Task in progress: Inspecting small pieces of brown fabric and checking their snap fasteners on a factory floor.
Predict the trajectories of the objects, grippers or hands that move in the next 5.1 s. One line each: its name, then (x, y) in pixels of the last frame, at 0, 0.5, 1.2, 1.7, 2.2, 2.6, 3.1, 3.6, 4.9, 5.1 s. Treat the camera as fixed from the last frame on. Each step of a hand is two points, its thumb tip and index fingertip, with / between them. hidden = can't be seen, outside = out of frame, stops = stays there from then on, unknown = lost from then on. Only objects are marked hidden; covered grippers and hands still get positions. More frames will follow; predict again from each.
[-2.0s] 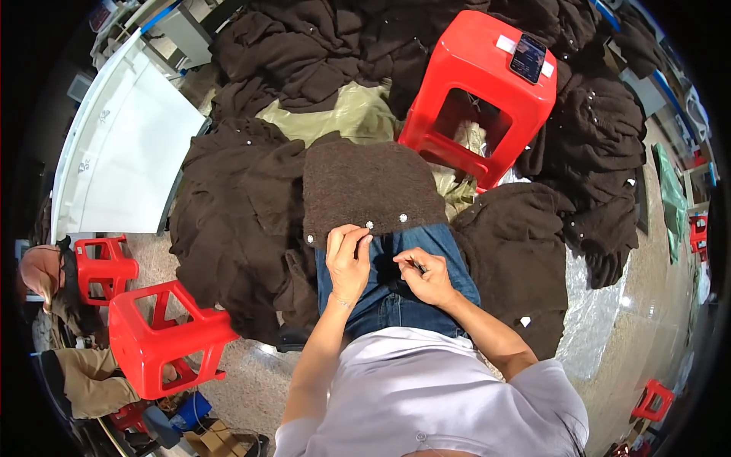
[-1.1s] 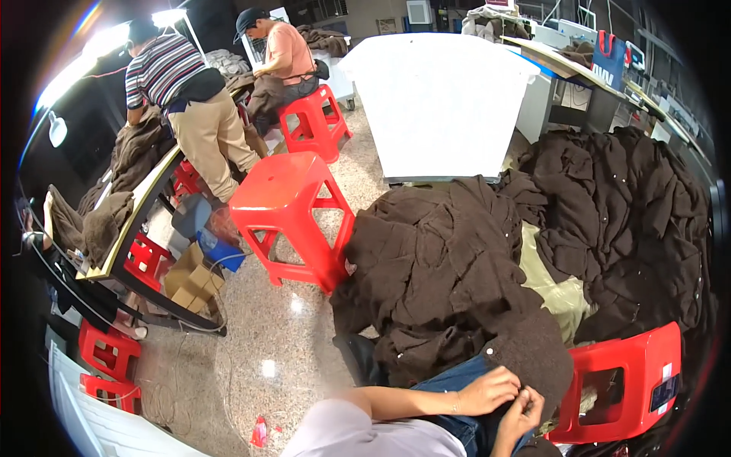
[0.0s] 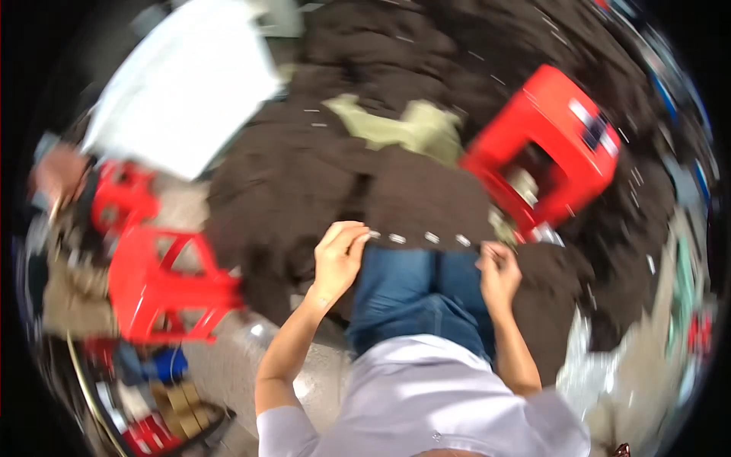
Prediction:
small thread snips: (496, 259) (506, 273) (468, 258) (468, 260) (482, 267) (468, 250) (470, 252) (438, 259) (452, 268) (458, 289)
brown knit cardigan with snaps: (425, 203) (450, 210) (450, 209) (450, 209) (450, 209) (451, 208) (451, 208) (449, 209) (441, 213) (441, 213)
left hand: (366, 235)/(366, 229) (459, 252)/(461, 244) (458, 250)/(458, 250) (455, 265)/(455, 267) (421, 253)/(423, 248) (434, 258)/(431, 247) (435, 249)/(433, 248) (428, 255)/(428, 253) (172, 234)/(183, 246) (310, 245)/(307, 244)
right hand: (488, 249)/(487, 246) (494, 266)/(493, 262) (481, 257)/(464, 280) (476, 259)/(464, 282) (471, 266)/(463, 276) (456, 247)/(459, 269) (459, 249)/(458, 270) (447, 256)/(436, 282) (463, 251)/(447, 275) (456, 268)/(448, 282)

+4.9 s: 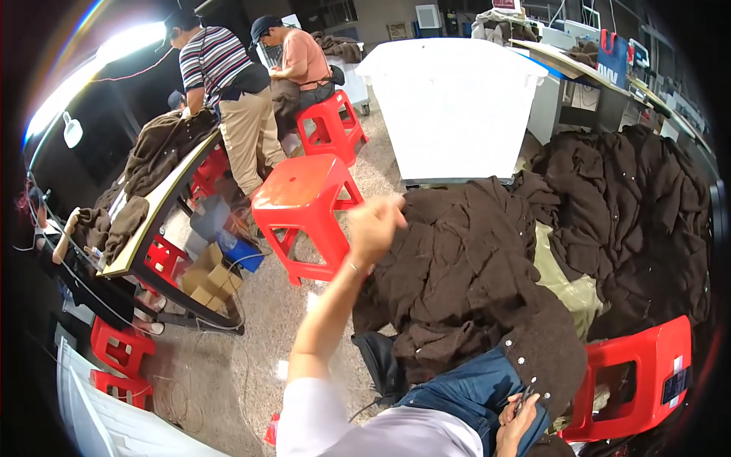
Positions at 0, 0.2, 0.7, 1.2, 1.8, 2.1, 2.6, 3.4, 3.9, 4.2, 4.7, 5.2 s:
small thread snips: (522, 400) (511, 418) (517, 404) (515, 405) (515, 403) (514, 406) (516, 354) hidden hidden hidden hidden outside
brown knit cardigan with snaps: (548, 354) (548, 354) (548, 354) (551, 355) (550, 354) (549, 355) (557, 344) (622, 392) (642, 440) hidden hidden (566, 453)
left hand: (399, 203)/(396, 218) (462, 303)/(459, 300) (478, 338)/(480, 338) (509, 359)/(509, 356) (477, 334)/(478, 339) (499, 337)/(502, 340) (507, 342)/(513, 339) (556, 324)/(559, 305) (671, 336)/(673, 324) unknown
right hand: (539, 394)/(514, 402) (525, 402)/(510, 408) (510, 396)/(501, 405) (510, 396)/(501, 405) (508, 396)/(499, 406) (508, 397)/(500, 406) (508, 358)/(527, 343) unknown

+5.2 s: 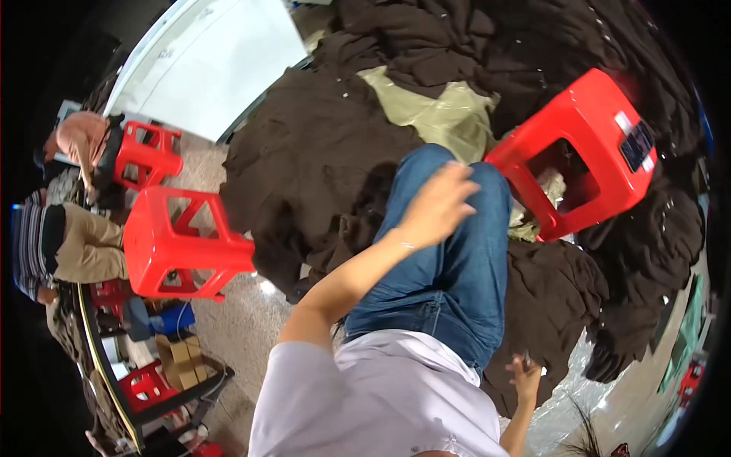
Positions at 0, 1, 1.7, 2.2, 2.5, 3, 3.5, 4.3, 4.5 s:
small thread snips: (527, 362) (420, 210) (454, 112) (430, 189) (362, 195) (486, 44) (506, 5) (541, 25) (547, 29)
brown knit cardigan with snaps: hidden (314, 170) (371, 176) (355, 211) (308, 153) (333, 125) (350, 105) (478, 66) (432, 129)
left hand: (463, 211)/(468, 192) (302, 105)/(310, 102) (308, 188)/(305, 183) (330, 202)/(338, 204) (267, 126)/(287, 130) (221, 106)/(228, 115) (245, 114)/(243, 107) (377, 144)/(381, 131) (353, 134)/(360, 126)
right hand: (515, 359)/(515, 358) (393, 217)/(407, 177) (438, 120)/(442, 120) (408, 196)/(411, 195) (322, 211)/(360, 159) (447, 52)/(448, 38) (475, 14)/outside unknown

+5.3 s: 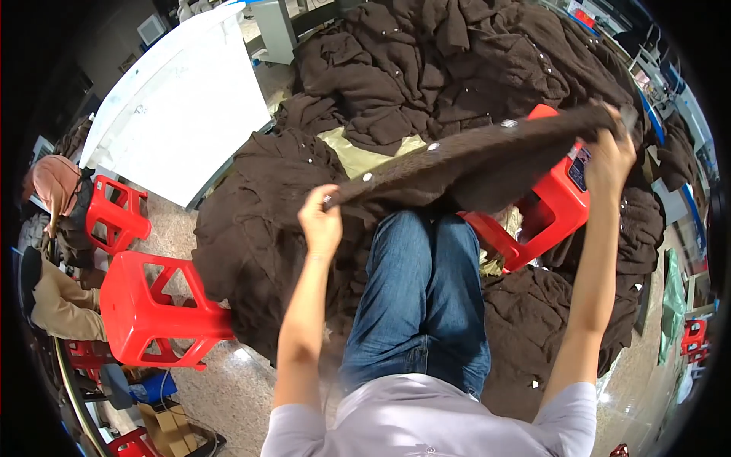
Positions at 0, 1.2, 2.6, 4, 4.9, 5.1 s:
small thread snips: hidden (480, 319) (383, 299) (438, 294) (439, 293) (420, 322)
brown knit cardigan with snaps: (468, 166) (424, 252) (426, 253) (426, 251) (432, 247) (429, 257)
left hand: (338, 206)/(341, 192) (382, 285)/(375, 268) (362, 292)/(362, 297) (415, 301)/(407, 282) (401, 278)/(402, 271) (399, 283)/(401, 279)
right hand: (598, 126)/(595, 105) (468, 314)/(466, 309) (390, 300)/(389, 321) (427, 295)/(430, 311) (424, 297)/(427, 308) (420, 314)/(412, 321)

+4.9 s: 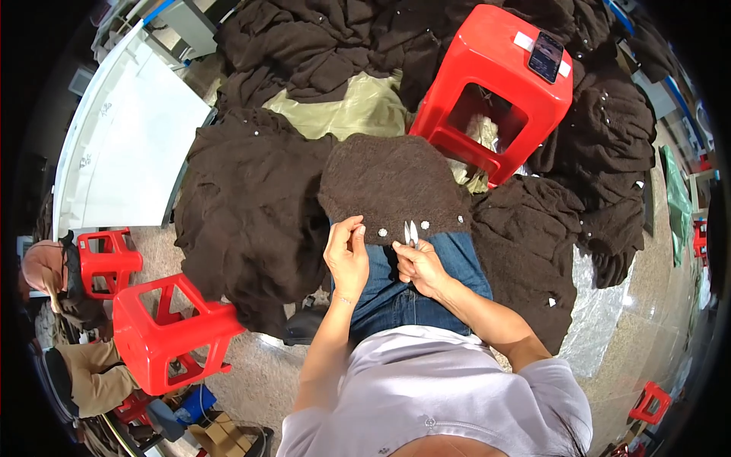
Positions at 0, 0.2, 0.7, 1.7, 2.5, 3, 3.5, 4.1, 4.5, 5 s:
small thread snips: (411, 234) (398, 272) (564, 76) (500, 189) (485, 257) (476, 262) (478, 261) (476, 261) (483, 251) (477, 248)
left hand: (362, 230)/(361, 223) (362, 236)/(363, 232) (352, 219)/(353, 216) (386, 245)/(388, 242) (416, 252)/(409, 243) (417, 232)/(408, 233) (401, 238)/(401, 238) (417, 233)/(422, 223) (397, 226)/(398, 223) (447, 226)/(453, 223)
right hand: (396, 243)/(402, 254) (395, 263)/(390, 273) (559, 77)/(553, 67) (495, 188)/(492, 186) (467, 253)/(462, 251) (464, 255)/(459, 251) (465, 254)/(461, 251) (465, 253)/(461, 251) (470, 247)/(466, 245) (472, 244)/(466, 245)

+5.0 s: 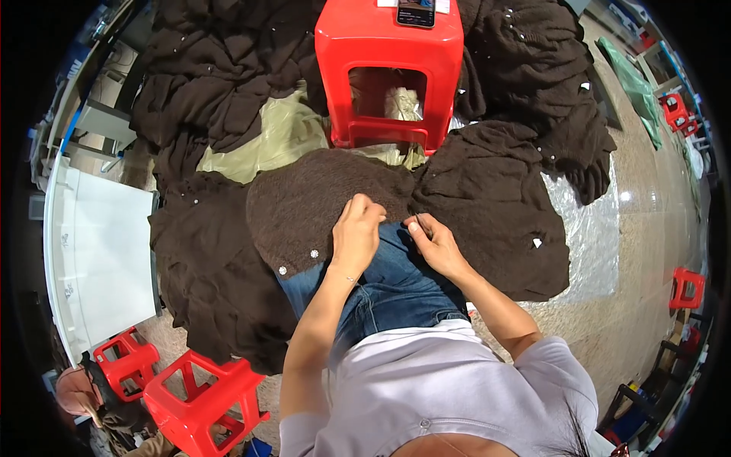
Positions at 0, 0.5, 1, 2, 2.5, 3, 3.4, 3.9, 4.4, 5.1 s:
small thread snips: (421, 226) (386, 227) (400, 221) hidden hidden hidden (523, 305) (480, 234) (451, 221) (455, 199)
brown knit cardigan with snaps: (320, 203) (322, 200) (322, 206) (279, 188) (491, 128) (569, 133) (505, 211) (441, 180) stops
brown knit cardigan: hidden hidden hidden hidden hidden hidden hidden (210, 296) (213, 269) (234, 288)
left hand: (379, 218)/(384, 213) (364, 215)/(365, 214) (383, 259)/(375, 263) (263, 231)/(254, 219) (266, 150)/(263, 134) outside (412, 144)/(422, 142) (259, 244)/(253, 241) (237, 266)/(230, 258) (221, 309)/(227, 313)
right hand: (413, 225)/(410, 227) (390, 214)/(388, 242) (405, 209)/(401, 235) (321, 157)/(314, 143) unknown

